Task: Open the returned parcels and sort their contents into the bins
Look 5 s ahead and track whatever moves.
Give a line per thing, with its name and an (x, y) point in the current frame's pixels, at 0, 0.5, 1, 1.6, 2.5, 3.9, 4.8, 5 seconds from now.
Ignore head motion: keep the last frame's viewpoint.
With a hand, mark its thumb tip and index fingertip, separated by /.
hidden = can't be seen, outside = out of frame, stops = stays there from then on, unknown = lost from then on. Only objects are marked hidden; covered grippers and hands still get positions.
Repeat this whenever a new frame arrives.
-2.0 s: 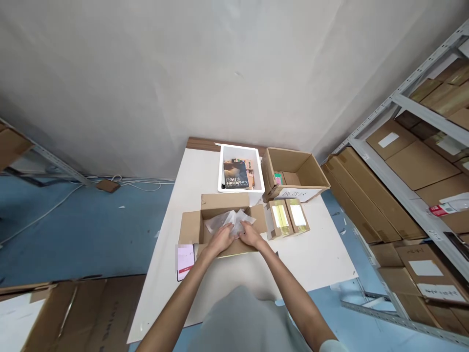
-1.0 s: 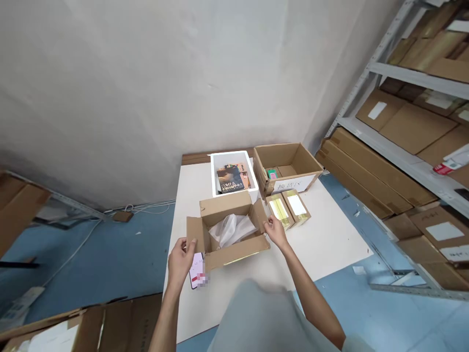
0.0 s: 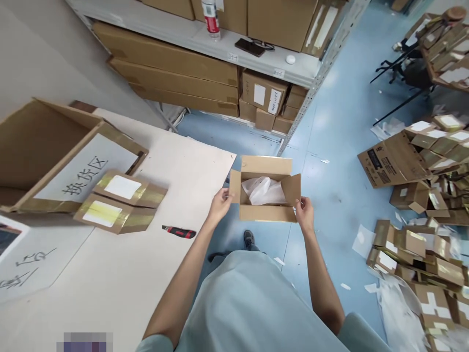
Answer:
open cardboard box: (265, 191) (282, 193) stops
translucent plastic wrapping: (264, 191) (283, 197) (283, 197) (283, 197) hidden hidden hidden hidden
taped parcel with yellow-striped label: (114, 215) (114, 215) (114, 215) (112, 215) (141, 272) (133, 279) (118, 289) (121, 288)
left hand: (235, 193)/(231, 193) (224, 218)/(223, 218) (128, 279)/(137, 278) (59, 334)/(75, 329) (138, 304)/(132, 295) (150, 281)/(125, 304) (111, 318)/(112, 316) (116, 315)/(116, 314)
right hand: (294, 199)/(295, 199) (260, 209)/(259, 208) (161, 232)/(162, 225) (118, 234)/(123, 218) (161, 258)/(150, 239) (150, 275)/(161, 251) (138, 264)/(143, 252) (142, 264)/(147, 252)

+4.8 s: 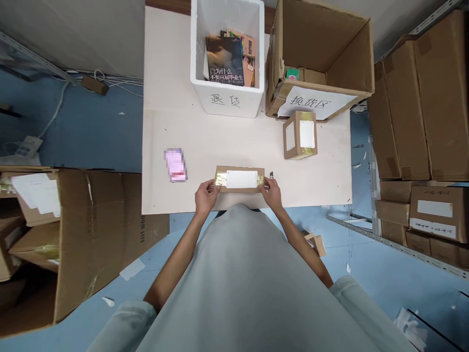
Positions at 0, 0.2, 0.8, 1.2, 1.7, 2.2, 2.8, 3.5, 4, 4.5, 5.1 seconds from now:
taped parcel with yellow-striped label: (240, 180) (239, 180) (251, 185) (255, 186) (236, 182) (220, 180) (241, 187) (237, 178) stops
taped parcel with white labels: (300, 135) (300, 135) (300, 135) (300, 135) (300, 135) (300, 135) (300, 135) (300, 135) (300, 136) (293, 138) (282, 129)
left hand: (219, 185)/(215, 180) (220, 186)/(215, 181) (245, 197)/(237, 183) (252, 202)/(252, 188) (216, 188)/(217, 184) (194, 187)/(193, 188) (222, 197)/(214, 197) (215, 180)/(213, 178) (269, 159)/(265, 151) (298, 162)/(293, 153) (258, 158)/(255, 151)
right hand: (259, 183)/(261, 176) (258, 185)/(260, 178) (276, 189)/(277, 184) (279, 188)/(280, 185) (256, 186)/(259, 186) (220, 186)/(226, 184) (262, 195)/(263, 187) (259, 183)/(258, 177) (306, 152)/(313, 147) (305, 153)/(302, 148) (271, 177)/(279, 167)

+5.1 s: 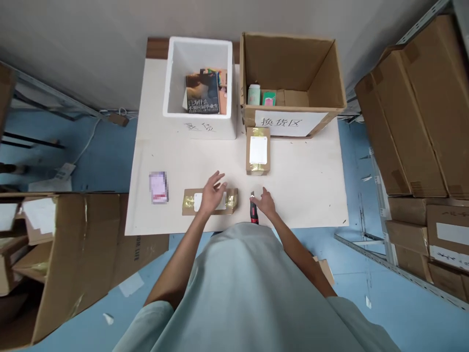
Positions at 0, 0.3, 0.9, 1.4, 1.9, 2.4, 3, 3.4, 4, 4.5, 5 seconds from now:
taped parcel with yellow-striped label: (210, 201) (210, 201) (209, 204) (209, 203) (210, 202) (213, 204) (220, 206) (221, 204) (224, 205) (225, 205) (212, 206)
red and black utility knife: (254, 209) (249, 205) (198, 205) (181, 206) (176, 207) (204, 208) (245, 211) (252, 209) (256, 212) (259, 211) (233, 211)
left hand: (225, 182)/(225, 175) (183, 201)/(184, 195) (185, 207)/(190, 200) (186, 208)/(192, 201) (187, 207)/(192, 200) (189, 207)/(194, 201) (196, 206)/(200, 201) (203, 200)/(200, 200) (206, 200)/(202, 201) (206, 200)/(204, 202) (189, 197)/(189, 197)
right hand: (251, 197)/(262, 187) (249, 211)/(256, 198) (206, 206)/(211, 202) (192, 208)/(200, 204) (194, 206)/(195, 204) (221, 209)/(219, 206) (258, 214)/(252, 211) (263, 215)/(253, 209) (271, 221)/(257, 213) (263, 214)/(260, 214) (237, 214)/(234, 211)

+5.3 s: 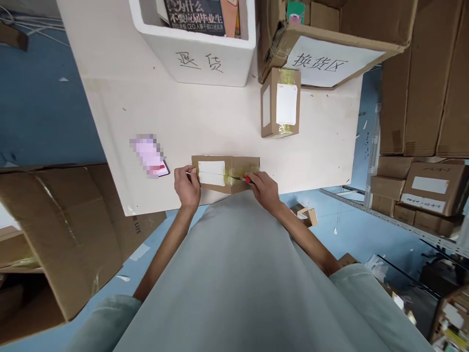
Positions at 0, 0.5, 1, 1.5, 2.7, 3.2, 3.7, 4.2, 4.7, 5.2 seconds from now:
taped parcel with yellow-striped label: (225, 173) (239, 163) (232, 168) (232, 170) (236, 174) (235, 174) (239, 175) (245, 174) stops
red and black utility knife: (248, 179) (233, 173) (232, 186) (225, 190) (225, 195) (226, 197) (229, 202) (241, 202) (239, 196) (236, 196)
left hand: (194, 169)/(195, 169) (218, 177)/(220, 172) (214, 162)/(215, 159) (214, 167)/(215, 163) (217, 170)/(218, 166) (216, 167)/(217, 163) (220, 165)/(221, 162) (225, 172)/(224, 169) stops
right hand: (251, 180)/(244, 175) (239, 175)/(233, 166) (229, 192)/(229, 177) (223, 195)/(224, 179) (225, 201)/(226, 190) (227, 203)/(230, 197) (232, 210)/(232, 196) (243, 210)/(241, 196) (239, 202)/(237, 196) (241, 202)/(237, 187)

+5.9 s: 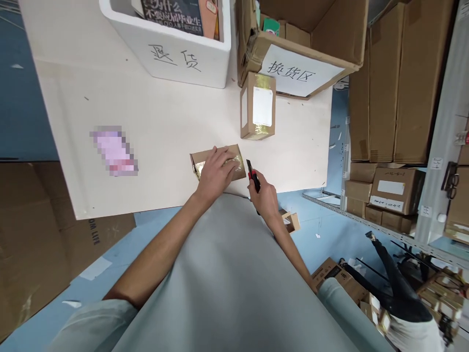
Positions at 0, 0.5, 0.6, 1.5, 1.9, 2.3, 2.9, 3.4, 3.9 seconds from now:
taped parcel with yellow-striped label: (218, 164) (218, 165) (218, 165) (220, 170) (195, 175) (180, 181) (205, 176) stops
red and black utility knife: (253, 176) (248, 173) (247, 174) (249, 184) (228, 200) (227, 181) (223, 178) (193, 183) (191, 182)
left hand: (237, 165)/(242, 168) (236, 165)/(242, 169) (236, 166)/(242, 169) (234, 170)/(240, 171) (195, 182)/(199, 176) (161, 198)/(145, 183) (182, 185)/(182, 173) stops
right hand: (252, 181)/(251, 171) (248, 178)/(249, 165) (247, 178)/(250, 165) (252, 196)/(253, 182) (229, 207)/(225, 195) (223, 174)/(222, 177) (223, 183)/(224, 176) (192, 186)/(200, 179) (200, 182)/(197, 180)

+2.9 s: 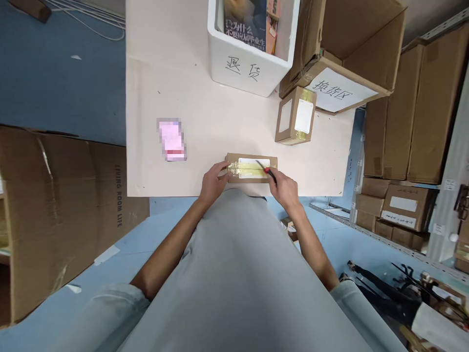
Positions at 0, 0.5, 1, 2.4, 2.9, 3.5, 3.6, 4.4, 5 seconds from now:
taped parcel with yellow-striped label: (251, 168) (249, 171) (250, 171) (248, 172) (242, 174) (259, 167) (260, 165) (265, 166) (264, 164)
red and black utility knife: (268, 172) (242, 173) (240, 172) (274, 180) (272, 177) (295, 163) (293, 162) (255, 178) (253, 173)
left hand: (231, 174)/(231, 164) (231, 175)/(230, 166) (231, 175)/(229, 166) (237, 171)/(223, 164) (217, 172)/(210, 165) (241, 173)/(241, 167) (242, 172)/(242, 166) (256, 158)/(254, 156) (255, 156)/(252, 153)
right hand: (269, 175)/(267, 170) (243, 175)/(246, 171) (249, 173)/(244, 171) (274, 180)/(270, 179) (273, 173)/(268, 176) (295, 164)/(288, 167) (293, 163)/(287, 165) (255, 182)/(258, 170) (254, 179)/(255, 169)

